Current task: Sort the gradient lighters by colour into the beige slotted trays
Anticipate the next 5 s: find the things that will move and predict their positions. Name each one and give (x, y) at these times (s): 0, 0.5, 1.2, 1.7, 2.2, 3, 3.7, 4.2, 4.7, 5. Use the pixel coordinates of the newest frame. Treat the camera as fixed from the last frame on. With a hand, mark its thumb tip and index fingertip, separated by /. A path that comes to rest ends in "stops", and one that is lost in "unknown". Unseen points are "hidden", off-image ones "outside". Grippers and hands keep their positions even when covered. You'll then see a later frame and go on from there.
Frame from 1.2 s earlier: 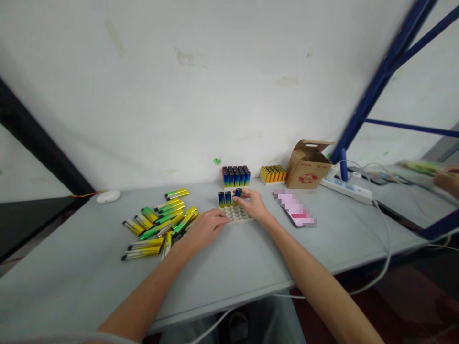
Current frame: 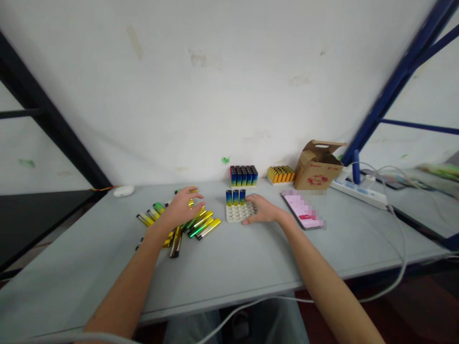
silver-yellow gradient lighter: (209, 229) (209, 229) (212, 225) (216, 219) (223, 202) (220, 198) (236, 198) (251, 193) stops
left hand: (203, 202)/(202, 200) (220, 225)/(218, 218) (218, 226)/(212, 226) (222, 215)/(218, 216) (221, 196)/(223, 192) (218, 198)/(215, 193) (235, 213)/(236, 214) (232, 211)/(232, 216) (232, 212)/(229, 223) (232, 211)/(229, 225)
right hand: (244, 224)/(242, 202) (242, 216)/(243, 197) (242, 216)/(243, 197) (244, 218)/(244, 198) (241, 204)/(239, 190) (228, 208)/(226, 207) (241, 191)/(235, 195) (249, 185)/(240, 188) (254, 180)/(255, 198) (256, 180)/(256, 199)

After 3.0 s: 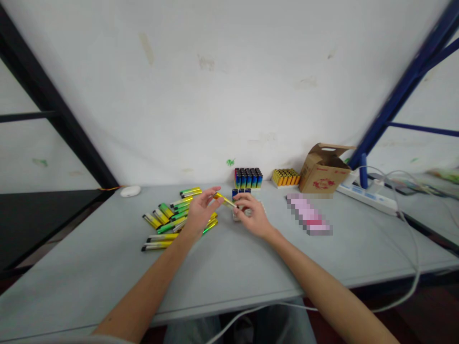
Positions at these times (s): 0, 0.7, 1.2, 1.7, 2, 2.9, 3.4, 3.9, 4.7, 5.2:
silver-yellow gradient lighter: (227, 201) (243, 201) (258, 196) (259, 197) (260, 196) (264, 196) (256, 199) (256, 200) (256, 195) (255, 195)
left hand: (224, 199)/(221, 195) (241, 215)/(242, 217) (237, 213)/(237, 219) (237, 214)/(235, 226) (238, 214)/(234, 227) (234, 219)/(236, 221) (236, 221)/(237, 224) (236, 220)/(237, 223) (236, 222)/(239, 219) (217, 205)/(218, 203)
right hand: (234, 210)/(232, 209) (248, 193)/(241, 197) (255, 188)/(246, 190) (260, 183)/(260, 201) (262, 183)/(262, 202) (264, 187)/(266, 202) (256, 192)/(258, 204) (258, 189)/(252, 197) (255, 193)/(253, 190) (254, 197)/(253, 191)

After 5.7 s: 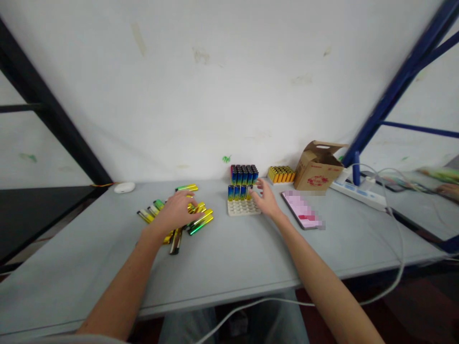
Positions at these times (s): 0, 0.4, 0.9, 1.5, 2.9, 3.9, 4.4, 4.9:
green-yellow gradient lighter: hidden (197, 207) (209, 193) (225, 198) (251, 195) (256, 195) (253, 194) (252, 195)
left hand: (203, 214)/(198, 211) (203, 209)/(197, 209) (206, 186)/(203, 186) (223, 202)/(221, 204) (222, 205)/(222, 212) (226, 217)/(227, 211) (230, 221)/(231, 213) (229, 222)/(229, 214)
right hand: (250, 190)/(255, 179) (253, 190)/(257, 178) (220, 218)/(222, 195) (236, 193)/(234, 194) (243, 197)/(242, 194) (257, 182)/(258, 198) (252, 185)/(253, 197) (252, 186)/(253, 198)

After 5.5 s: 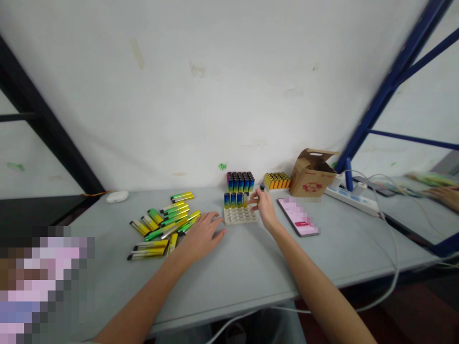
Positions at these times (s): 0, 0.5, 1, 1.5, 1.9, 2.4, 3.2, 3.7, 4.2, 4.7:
green-yellow gradient lighter: (258, 194) (255, 198) (254, 197) (252, 198) (251, 197) (249, 192) (234, 205) (232, 205) stops
left hand: (224, 230)/(225, 221) (223, 230)/(224, 221) (223, 231)/(224, 222) (223, 231)/(225, 219) (224, 231)/(227, 215) (226, 235)/(228, 222) (226, 235)/(228, 221) (222, 227)/(225, 219) (221, 226)/(224, 218) (214, 224)/(216, 220)
right hand: (257, 188)/(256, 194) (254, 194)/(252, 193) (253, 196)/(251, 196) (251, 202)/(247, 202) (250, 199)/(246, 197) (251, 191)/(250, 186) (232, 207)/(229, 199) (232, 205)/(229, 198) (229, 204)/(229, 200) (237, 205)/(234, 203)

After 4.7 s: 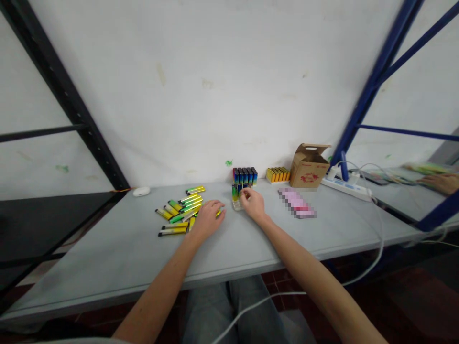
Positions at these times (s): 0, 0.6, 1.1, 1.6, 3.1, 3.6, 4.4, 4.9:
silver-yellow gradient lighter: hidden (207, 208) (204, 206) (214, 203) (252, 200) (254, 195) (256, 198) (261, 196)
left hand: (224, 209)/(225, 207) (216, 216)/(215, 212) (211, 211)/(210, 214) (215, 203)/(213, 205) (234, 205)/(234, 204) (229, 210)/(230, 211) stops
right hand: (243, 194)/(240, 193) (263, 195)/(260, 193) (261, 195)/(258, 194) (263, 192)/(259, 190) (251, 203)/(249, 203) (255, 199)/(251, 192) (254, 195)/(255, 204) (262, 191)/(256, 202)

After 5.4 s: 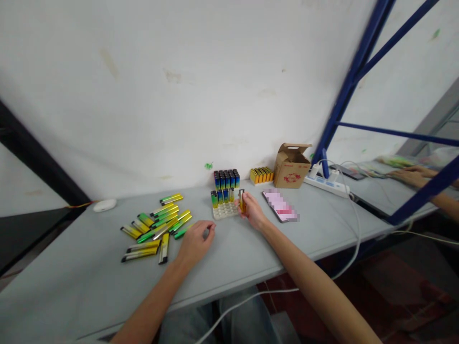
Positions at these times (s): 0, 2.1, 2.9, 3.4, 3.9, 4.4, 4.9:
left hand: (212, 226)/(215, 228) (205, 216)/(206, 212) (206, 217)/(208, 216) (205, 216)/(207, 215) (203, 216)/(205, 215) stops

